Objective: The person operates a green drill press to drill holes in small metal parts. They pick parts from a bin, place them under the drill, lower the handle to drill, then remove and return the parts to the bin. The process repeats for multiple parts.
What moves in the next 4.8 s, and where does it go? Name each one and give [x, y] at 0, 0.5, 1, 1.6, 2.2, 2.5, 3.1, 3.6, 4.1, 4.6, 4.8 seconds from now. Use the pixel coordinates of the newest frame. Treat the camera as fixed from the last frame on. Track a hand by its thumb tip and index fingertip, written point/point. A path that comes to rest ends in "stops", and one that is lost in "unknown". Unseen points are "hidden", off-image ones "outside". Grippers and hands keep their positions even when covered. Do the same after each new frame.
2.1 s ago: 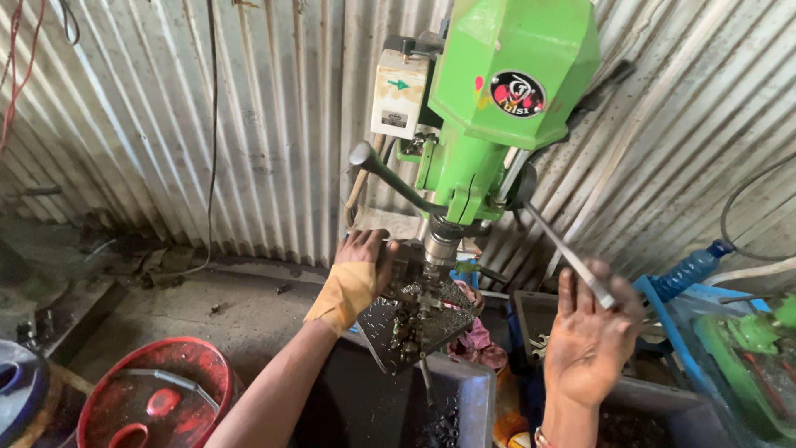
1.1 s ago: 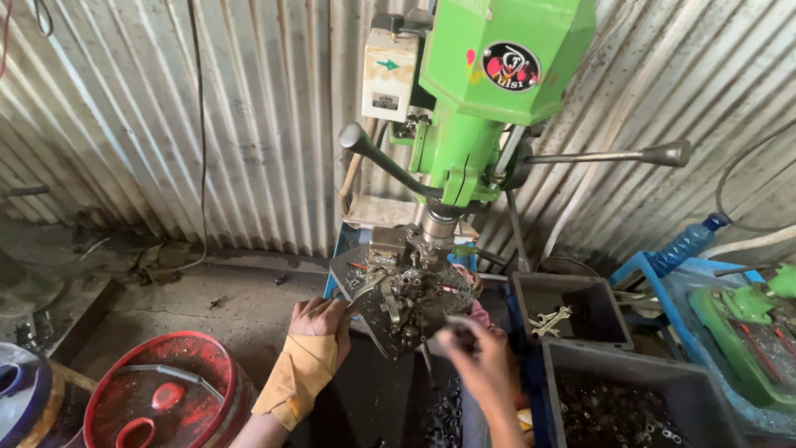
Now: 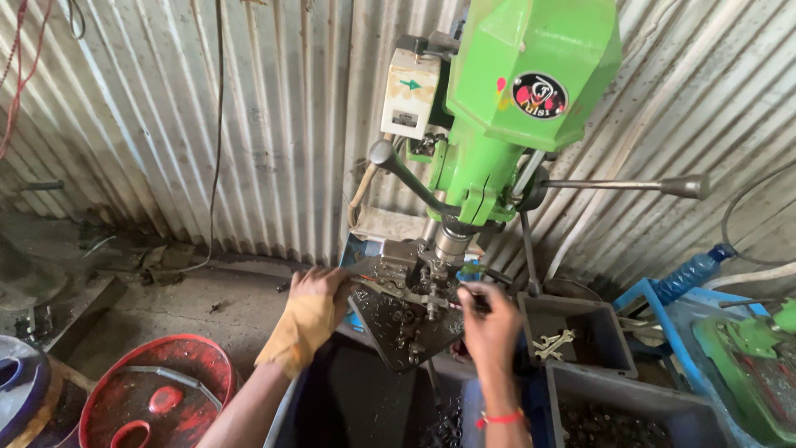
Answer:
drill press feed handle: [632, 185] [629, 185] [609, 226] [600, 233] [596, 235] [592, 233] [588, 236] [586, 242] [631, 185] stops
metal fixture clamp lever: [379, 287] [400, 293] [400, 288] [403, 289] [405, 287] [405, 286] [408, 285] [404, 290] [405, 290] [382, 301] [380, 298]
left hand: [354, 288]/[352, 279] [403, 240]/[394, 244] [406, 237]/[395, 241] [406, 236]/[396, 240] [409, 233]/[398, 240] [409, 232]/[399, 238] [411, 231]/[401, 238] [408, 236]/[398, 243] [388, 261]/[381, 260] [369, 319]/[364, 319] [366, 320]/[361, 320]
right hand: [462, 291]/[470, 286] [779, 184]/[690, 185] [730, 262]/[653, 259] [717, 279]/[644, 268] [707, 284]/[633, 277] [701, 283]/[631, 278] [694, 285]/[626, 287] [688, 296]/[621, 294] [532, 313]/[517, 301] [453, 289]/[452, 281] [451, 288]/[451, 282]

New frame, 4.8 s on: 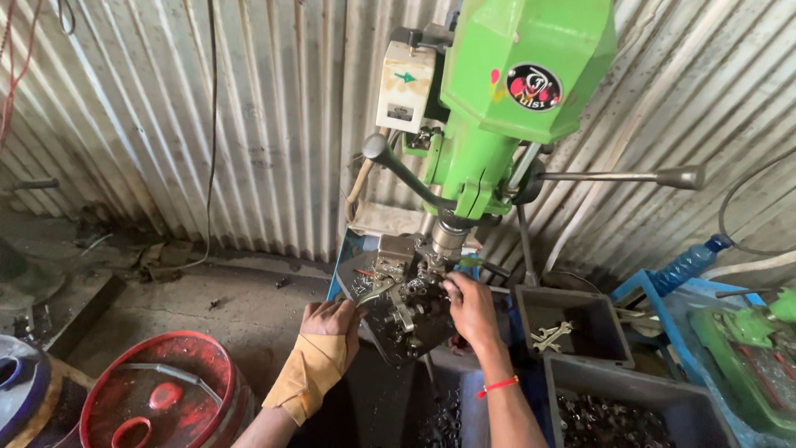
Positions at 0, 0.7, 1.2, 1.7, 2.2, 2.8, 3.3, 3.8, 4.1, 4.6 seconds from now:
drill press feed handle: [626, 177] [626, 177] [626, 177] [626, 177] [626, 177] [602, 218] [598, 227] [589, 230] [587, 232] [583, 238]
metal fixture clamp lever: [373, 294] [371, 295] [371, 296] [371, 294] [386, 287] [397, 286] stops
small dark metal part: hidden [560, 367] [440, 345] [428, 280] hidden hidden hidden hidden hidden hidden
left hand: [360, 316]/[355, 316] [357, 315]/[353, 315] [359, 315]/[354, 315] [357, 314]/[353, 315] [360, 273]/[351, 256] [395, 237]/[391, 236] stops
right hand: [446, 283]/[446, 277] [546, 367]/[565, 348] [424, 341]/[434, 328] [433, 283]/[435, 275] [593, 262]/[593, 256] [738, 248]/[652, 259] [722, 266]/[641, 271] [713, 271]/[634, 279] [707, 273]/[632, 284] [703, 283]/[628, 296]

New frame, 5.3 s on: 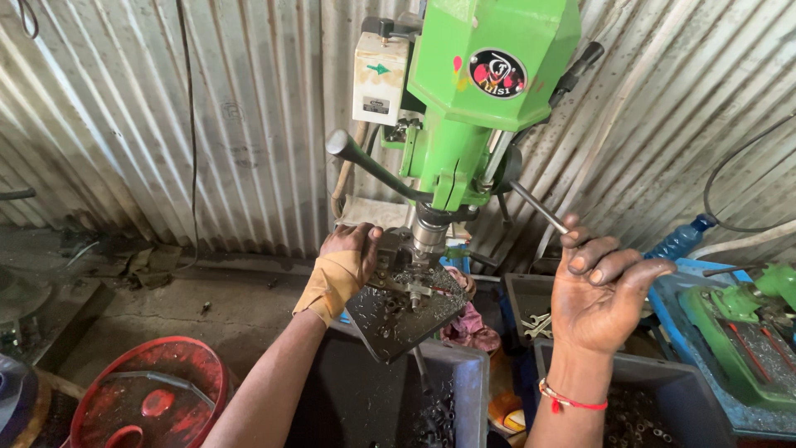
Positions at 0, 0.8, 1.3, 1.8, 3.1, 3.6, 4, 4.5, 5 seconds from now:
drill press feed handle: [561, 228] [598, 161] [598, 161] [598, 161] [598, 161] [598, 161] [603, 169] [583, 211] [575, 216]
metal fixture clamp lever: [382, 284] [357, 289] [354, 302] [355, 300] [352, 297] [360, 280] [380, 287] stops
small dark metal part: hidden hidden [442, 303] [461, 308] hidden hidden hidden hidden hidden
left hand: [377, 231]/[373, 231] [343, 299]/[335, 297] [335, 333]/[338, 326] [336, 330]/[337, 325] [338, 326]/[338, 319] [332, 278]/[327, 263] [374, 232]/[371, 233] stops
right hand: [671, 272]/[597, 288] [484, 285]/[466, 285] [452, 293]/[443, 297] [490, 308]/[471, 303] [423, 276]/[425, 269] [523, 264]/[525, 262] [748, 152]/[658, 179] [704, 222]/[630, 255] [686, 229]/[623, 270]

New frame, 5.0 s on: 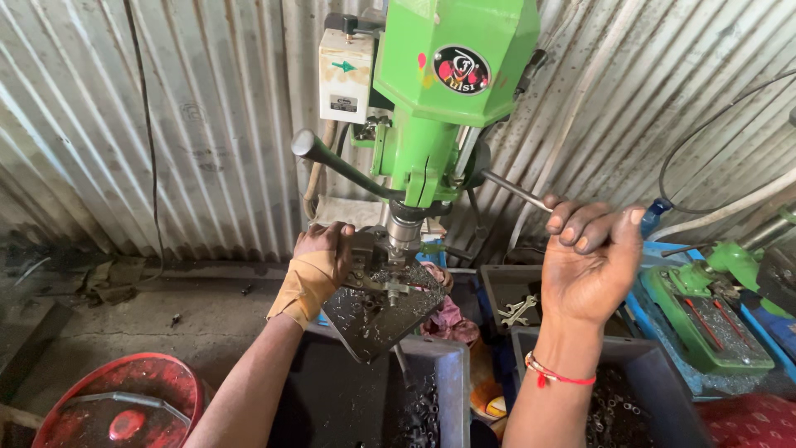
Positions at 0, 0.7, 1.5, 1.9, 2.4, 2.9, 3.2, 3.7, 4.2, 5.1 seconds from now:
drill press feed handle: [545, 207] [544, 214] [539, 217] [539, 219] [538, 222] [533, 224] [563, 155] stops
metal fixture clamp lever: [359, 283] [362, 284] [360, 282] [360, 283] [360, 284] [359, 284] [337, 292] [333, 305] stops
small dark metal part: hidden hidden hidden hidden hidden hidden hidden hidden [452, 366] [392, 276]
left hand: [350, 229]/[348, 231] [352, 230]/[350, 232] [352, 229]/[348, 231] [351, 230]/[348, 231] [351, 229]/[348, 230] [343, 236]/[341, 234] [319, 308]/[316, 306] [334, 338]/[320, 338] [374, 344]/[354, 329] [378, 342]/[374, 326]
right hand: [646, 215]/[591, 256] [641, 229]/[589, 272] [633, 237]/[583, 281] [631, 243]/[582, 286] [627, 248]/[580, 290] [591, 272]/[565, 277] [435, 280]/[422, 277] [421, 285]/[410, 285] [469, 344]/[453, 345] [402, 273]/[400, 267]

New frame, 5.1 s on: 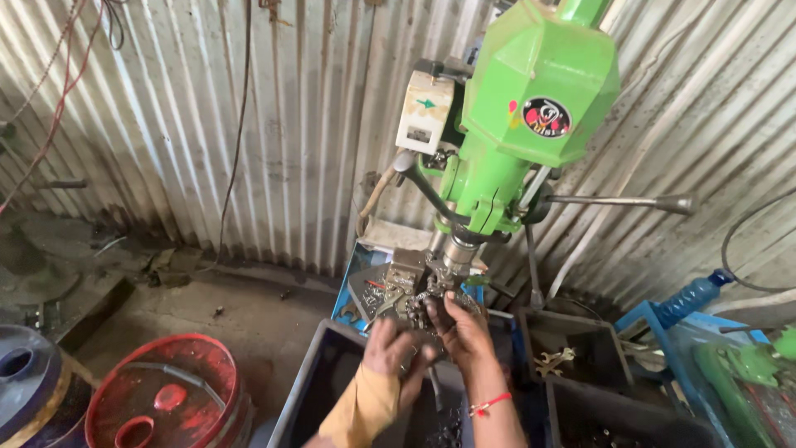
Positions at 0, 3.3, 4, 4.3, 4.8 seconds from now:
small dark metal part: [438, 297] hidden [447, 292] [479, 335] hidden
left hand: [424, 352]/[423, 335] [426, 241]/[411, 242] [380, 324]/[376, 317] [389, 338]/[377, 317] [404, 340]/[396, 323]

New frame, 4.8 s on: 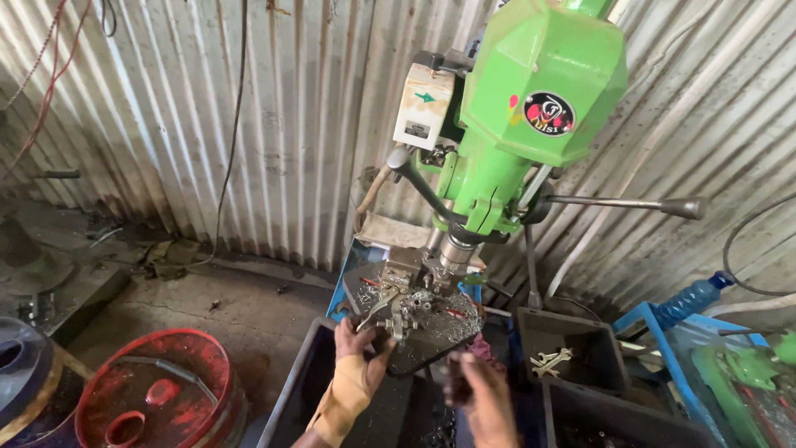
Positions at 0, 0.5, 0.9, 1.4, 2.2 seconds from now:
drill press feed handle: [629, 203] [629, 203] [629, 203] [629, 203] [590, 205]
small dark metal part: [456, 367] [449, 324] [436, 297] [442, 288] hidden
left hand: [393, 345]/[386, 328] [409, 383]/[408, 361] [420, 386]/[418, 373] [417, 371]/[418, 358] [480, 248]/[489, 251]
right hand: [473, 363]/[460, 360] [454, 326]/[449, 323] [437, 298]/[441, 288] [443, 286]/[446, 282] outside/[696, 198]

